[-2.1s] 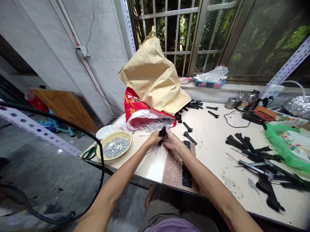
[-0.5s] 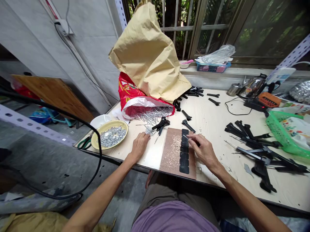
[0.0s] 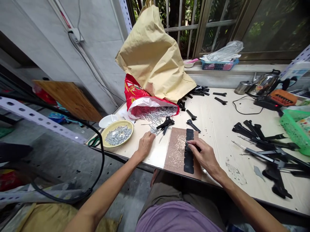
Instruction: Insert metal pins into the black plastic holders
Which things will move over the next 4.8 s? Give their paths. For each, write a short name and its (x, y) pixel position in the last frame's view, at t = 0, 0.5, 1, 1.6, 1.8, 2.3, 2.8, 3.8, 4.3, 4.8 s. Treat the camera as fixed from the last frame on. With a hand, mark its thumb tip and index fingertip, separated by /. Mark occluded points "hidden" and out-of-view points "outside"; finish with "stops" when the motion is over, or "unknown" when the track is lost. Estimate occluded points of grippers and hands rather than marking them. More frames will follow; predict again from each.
black plastic holder with pin: (195, 146) (195, 150) (207, 157) (215, 156) (217, 155) (218, 155) (216, 155) (221, 129) (221, 134) (223, 135)
left hand: (154, 137)/(155, 137) (154, 137)/(155, 136) (167, 137)/(168, 137) (178, 139)/(177, 138) (179, 139)/(178, 139) (179, 140)/(179, 139) (180, 139)/(180, 139) (180, 136)/(179, 131) stops
right hand: (191, 145)/(187, 143) (191, 149)/(187, 147) (182, 144)/(177, 143) (185, 142)/(182, 142) (186, 143)/(184, 143) (187, 143)/(186, 144) (187, 144)/(184, 142) (195, 128)/(194, 129) (196, 141)/(194, 144) (197, 142)/(195, 145)

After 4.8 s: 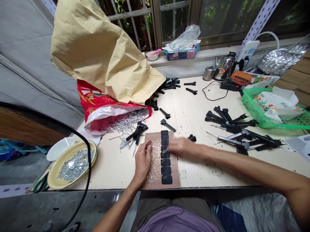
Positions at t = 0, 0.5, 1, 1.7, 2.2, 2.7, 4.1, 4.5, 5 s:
black plastic holder with pin: (191, 138) (193, 142) (200, 137) (210, 130) stops
black plastic holder with pin: hidden hidden hidden (172, 152) (172, 153) (171, 152) (190, 149) (190, 150) (190, 156)
left hand: (150, 146)/(152, 140) (151, 147)/(152, 141) (130, 141)/(129, 137) (126, 150)/(128, 148) (130, 152)/(131, 151) (141, 150)/(143, 150) (152, 149)/(152, 146) (154, 148)/(154, 145) (155, 148)/(155, 146)
right hand: (170, 149)/(170, 151) (169, 151)/(169, 154) (188, 137)/(189, 135) (171, 154)/(163, 152) (171, 155)/(166, 152) (159, 153)/(157, 152) (164, 149)/(163, 149) stops

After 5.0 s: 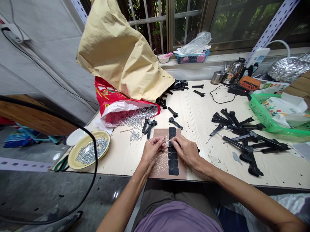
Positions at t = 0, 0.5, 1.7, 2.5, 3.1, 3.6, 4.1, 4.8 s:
black plastic holder with pin: (198, 150) (199, 146) (200, 145) (199, 153) (200, 133) (196, 143) (199, 134) (218, 137)
right hand: (174, 142)/(172, 142) (173, 142)/(172, 142) (174, 143)/(173, 144) (173, 145)/(172, 146) (178, 134)/(179, 136) (176, 144)/(176, 148) (176, 140)/(177, 142) (189, 140)/(190, 140)

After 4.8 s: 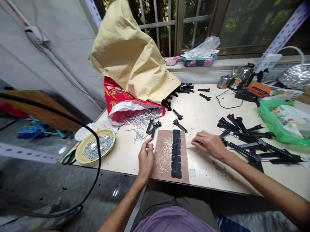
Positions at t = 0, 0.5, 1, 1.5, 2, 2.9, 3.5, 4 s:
black plastic holder with pin: hidden (154, 126) (141, 133) (183, 146) (196, 150) (200, 151) (198, 153) (200, 151)
left hand: (151, 144)/(151, 139) (131, 146)/(133, 145) (132, 144)/(135, 146) (147, 142)/(149, 142) (158, 141)/(159, 140) (165, 141)/(165, 143) (165, 141)/(166, 144) (168, 145)/(166, 149)
right hand: (193, 142)/(194, 143) (147, 144)/(149, 144) (144, 132)/(140, 131) (156, 142)/(154, 141) (167, 143)/(169, 145) (171, 143)/(172, 144) (171, 143)/(172, 145) (173, 147)/(172, 149)

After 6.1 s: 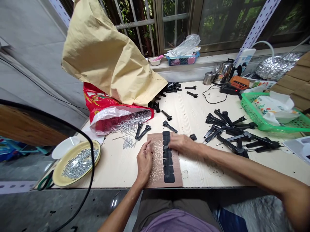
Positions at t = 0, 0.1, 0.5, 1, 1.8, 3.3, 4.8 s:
black plastic holder with pin: (193, 137) (198, 141) hidden hidden hidden hidden hidden
black plastic holder with pin: (139, 131) (139, 131) (139, 131) (140, 129) (153, 143) (187, 157) (194, 155)
left hand: (151, 146)/(151, 140) (147, 146)/(148, 140) (123, 152)/(125, 148) (117, 154)/(120, 151) (120, 152)/(122, 152) (156, 146)/(155, 146) (160, 146)/(160, 146)
right hand: (170, 144)/(170, 147) (176, 150)/(176, 152) (161, 137)/(165, 136) (133, 142)/(133, 142) (139, 145)/(135, 143) (160, 150)/(157, 147) (165, 149)/(164, 148)

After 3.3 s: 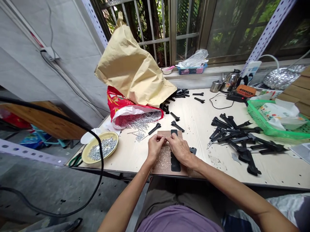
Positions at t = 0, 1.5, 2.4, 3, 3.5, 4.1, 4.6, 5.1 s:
black plastic holder with pin: (193, 151) (199, 149) (199, 148) (198, 148) (202, 134) (199, 139) (199, 137) hidden
left hand: (166, 138)/(165, 138) (169, 138)/(169, 139) (169, 138)/(169, 138) (170, 137)/(170, 137) (168, 136)/(166, 132) (163, 135)/(160, 131) (162, 135)/(160, 132) (141, 139)/(140, 136)
right hand: (169, 142)/(166, 140) (174, 140)/(173, 141) (174, 140)/(173, 140) (173, 140)/(172, 140) (180, 134)/(179, 135) (179, 144)/(177, 148) (179, 141)/(176, 142) (191, 130)/(193, 131)

